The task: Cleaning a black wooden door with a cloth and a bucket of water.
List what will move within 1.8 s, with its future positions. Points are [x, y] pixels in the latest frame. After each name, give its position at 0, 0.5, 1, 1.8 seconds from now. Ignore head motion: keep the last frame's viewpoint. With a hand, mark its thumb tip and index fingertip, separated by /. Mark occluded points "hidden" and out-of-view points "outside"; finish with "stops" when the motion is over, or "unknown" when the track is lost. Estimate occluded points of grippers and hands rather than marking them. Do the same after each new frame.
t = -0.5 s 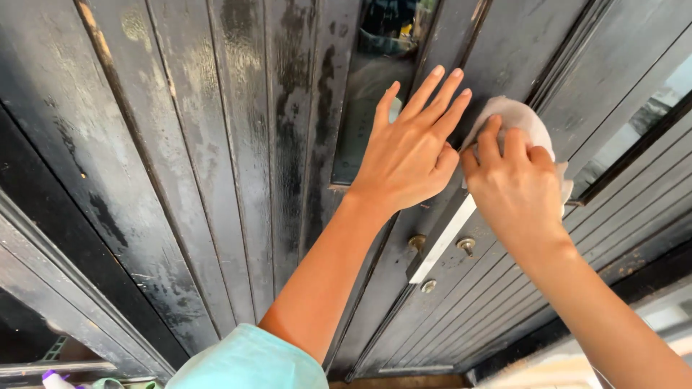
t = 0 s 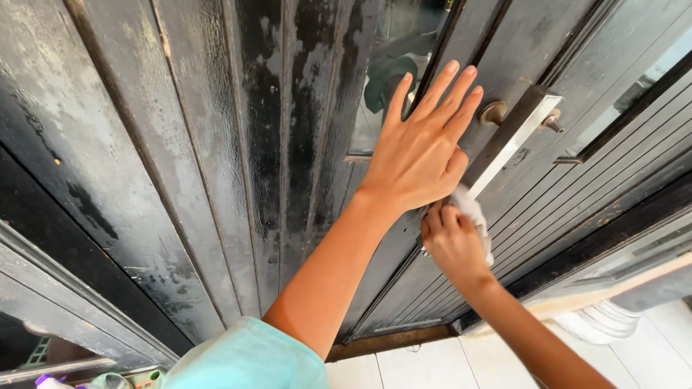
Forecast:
white cleaning cloth: [470, 216] [444, 239] [455, 212] [470, 219]
left hand: [451, 149]/[473, 88] [440, 158]/[461, 102] [448, 158]/[474, 102] [448, 162]/[473, 108]
right hand: [440, 228]/[439, 217] [427, 254]/[425, 242] [449, 240]/[439, 225] [466, 246]/[468, 222]

